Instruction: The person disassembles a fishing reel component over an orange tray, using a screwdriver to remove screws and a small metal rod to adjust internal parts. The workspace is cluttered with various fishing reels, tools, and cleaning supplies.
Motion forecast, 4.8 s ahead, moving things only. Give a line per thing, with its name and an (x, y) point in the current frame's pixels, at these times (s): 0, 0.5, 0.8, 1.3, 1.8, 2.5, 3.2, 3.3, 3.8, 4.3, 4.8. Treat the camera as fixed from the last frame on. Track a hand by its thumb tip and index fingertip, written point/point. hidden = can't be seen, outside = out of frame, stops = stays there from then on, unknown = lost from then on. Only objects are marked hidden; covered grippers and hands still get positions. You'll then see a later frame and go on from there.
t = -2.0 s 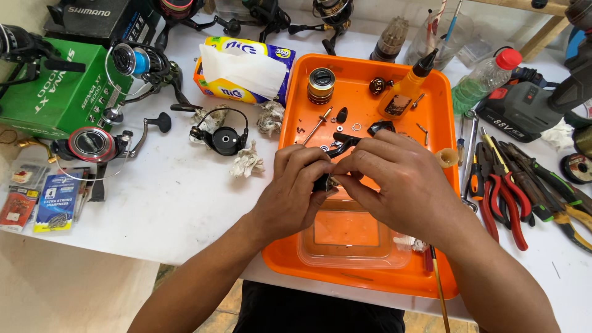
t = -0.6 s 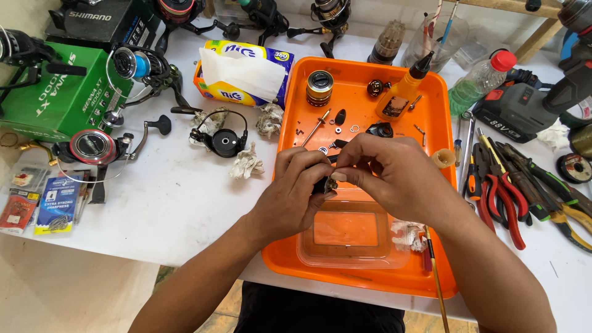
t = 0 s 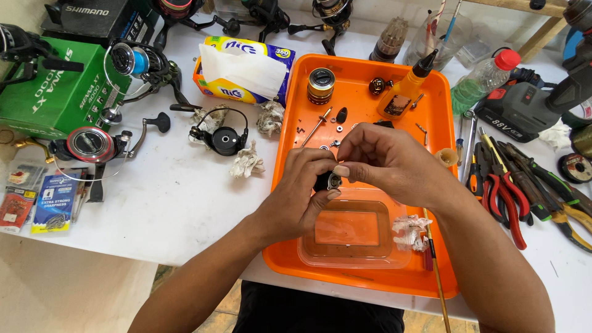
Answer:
black fishing reel body: (328, 181) (329, 177) (330, 173) (332, 177) (331, 180) (332, 185) (324, 177) (322, 176) (319, 171) stops
left hand: (338, 192)/(339, 169) (338, 188)/(342, 167) (333, 178)/(340, 163) (335, 180)/(346, 170) (333, 188)/(342, 170) (337, 196)/(344, 174) (327, 185)/(339, 163) (326, 186)/(338, 164) (322, 180)/(336, 161) (319, 177)/(334, 161) (316, 173)/(330, 159)
right hand: (337, 171)/(337, 158) (337, 171)/(339, 157) (339, 167)/(339, 153) (341, 165)/(338, 168) (343, 167)/(342, 168) (339, 172)/(346, 176) (338, 178)/(341, 185) (334, 177)/(337, 184) (333, 174)/(335, 183) (326, 182)/(336, 180) (337, 184)/(325, 176)

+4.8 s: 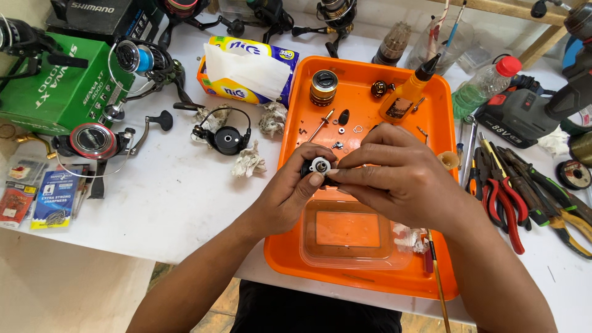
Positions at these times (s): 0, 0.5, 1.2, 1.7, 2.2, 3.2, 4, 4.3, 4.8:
black fishing reel body: (319, 168) (318, 168) (322, 174) (324, 179) (325, 179) (320, 172) (316, 172) stops
left hand: (319, 174)/(333, 160) (317, 174)/(332, 160) (320, 180)/(335, 162) (324, 189)/(336, 166) (321, 187)/(339, 167) (313, 176)/(332, 158) (319, 181)/(328, 160) stops
right hand: (340, 185)/(328, 177) (342, 185)/(329, 174) (352, 180)/(341, 171) (338, 184)/(338, 183) (338, 181)/(344, 188) (339, 190)/(337, 184) (338, 195)/(331, 184) (337, 199)/(330, 185) (343, 197)/(327, 183)

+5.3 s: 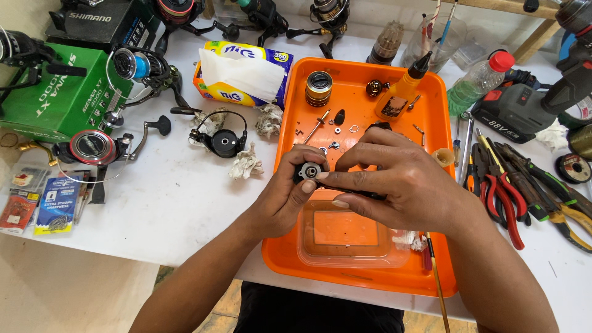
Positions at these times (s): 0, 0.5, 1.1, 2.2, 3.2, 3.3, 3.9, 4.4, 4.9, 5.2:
black fishing reel body: (311, 173) (313, 173) (314, 175) (306, 163) (283, 148) (287, 149) (296, 154) (293, 154) (299, 157) (307, 163)
left hand: (309, 181)/(322, 161) (312, 182)/(323, 161) (313, 184)/(326, 163) (304, 169)/(312, 149) (283, 155)/(283, 132) (285, 157)/(287, 136) (295, 162)/(296, 139) (293, 160)/(295, 139) (297, 163)/(297, 143) (308, 172)/(307, 150)
right hand: (335, 202)/(321, 183) (336, 201)/(323, 184) (334, 204)/(323, 187) (393, 128)/(396, 127) (436, 141)/(434, 138) (444, 159)/(445, 160) (482, 190)/(473, 187) (452, 130)/(460, 127) (478, 158)/(478, 160) (461, 184)/(486, 193)

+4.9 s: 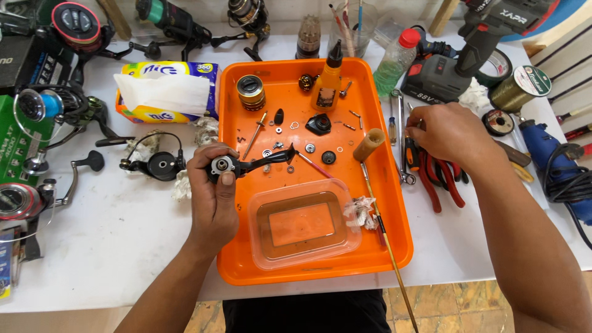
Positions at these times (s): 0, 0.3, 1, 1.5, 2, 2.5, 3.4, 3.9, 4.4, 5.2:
black fishing reel body: (228, 166) (236, 171) (247, 181) (255, 183) (257, 186) (257, 187) (260, 187) (259, 186) (259, 184) (251, 179)
black and orange screwdriver: (410, 148) (408, 142) (402, 111) (276, 164) (276, 167) (278, 169) (279, 182) (287, 181) (288, 180) (280, 171)
left hand: (225, 174)/(224, 153) (238, 180)/(235, 159) (249, 190)/(251, 165) (258, 193)/(260, 168) (262, 194)/(262, 169) (263, 194)/(261, 169) (267, 193)/(264, 171) (265, 193)/(264, 171) (266, 192)/(263, 169) (258, 186)/(256, 163)
right hand: (410, 131)/(412, 132) (402, 158)/(426, 161) (431, 109)/(415, 96) (305, 162)/(304, 147) (302, 164)/(301, 153) (304, 164)/(299, 157) (301, 184)/(286, 173) (304, 191)/(311, 164) (295, 188)/(348, 169) (294, 162)/(332, 162)

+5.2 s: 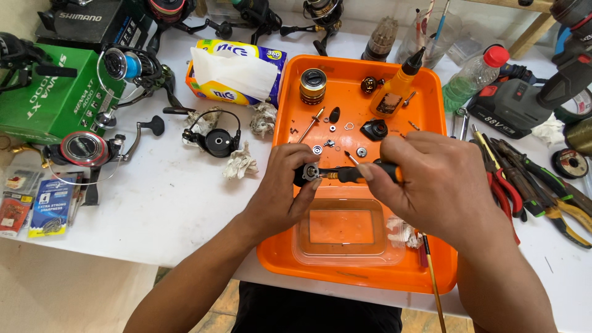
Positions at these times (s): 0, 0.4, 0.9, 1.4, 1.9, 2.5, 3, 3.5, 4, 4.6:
black fishing reel body: (310, 173) (307, 167) (238, 132) (217, 131) (225, 133) (226, 133) (263, 156) (291, 176) (296, 178) (301, 180)
black and orange screwdriver: (359, 173) (360, 167) (388, 113) (294, 178) (291, 181) (290, 182) (345, 204) (333, 174) (331, 175) (341, 151)
left hand: (316, 181)/(317, 158) (312, 175)/(312, 154) (241, 136)/(239, 116) (220, 136)/(214, 110) (230, 138)/(223, 113) (229, 138)/(225, 114) (268, 164)/(263, 139) (297, 183)/(295, 155) (304, 184)/(301, 160) (309, 185)/(307, 163)
right hand: (364, 166)/(401, 173) (352, 176)/(378, 157) (393, 110)/(386, 98) (290, 195)/(276, 195) (288, 191)/(274, 194) (291, 188)/(286, 189) (325, 198)/(317, 204) (300, 169)/(304, 165) (313, 155)/(304, 164) (315, 166)/(316, 145)

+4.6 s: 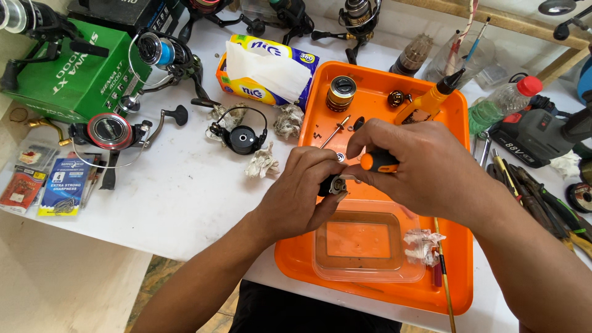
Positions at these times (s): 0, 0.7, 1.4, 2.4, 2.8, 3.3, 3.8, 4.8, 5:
black fishing reel body: (334, 186) (332, 174) stops
black and orange screwdriver: (378, 162) (381, 148) (416, 125) (389, 146) (378, 153) (379, 155) (383, 152) (383, 146) (386, 151)
left hand: (341, 192)/(342, 169) (338, 185)/(338, 157) (334, 179)/(337, 153) (336, 181)/(338, 156) (335, 178)/(338, 154) (337, 179)/(340, 154) stops
right hand: (349, 173)/(354, 153) (344, 161)/(364, 138) (412, 124)/(409, 107) (390, 142)/(393, 132) (359, 167)/(389, 135) (363, 159)/(380, 142) (365, 166)/(420, 147) (398, 146)/(404, 118) (369, 141)/(439, 154)

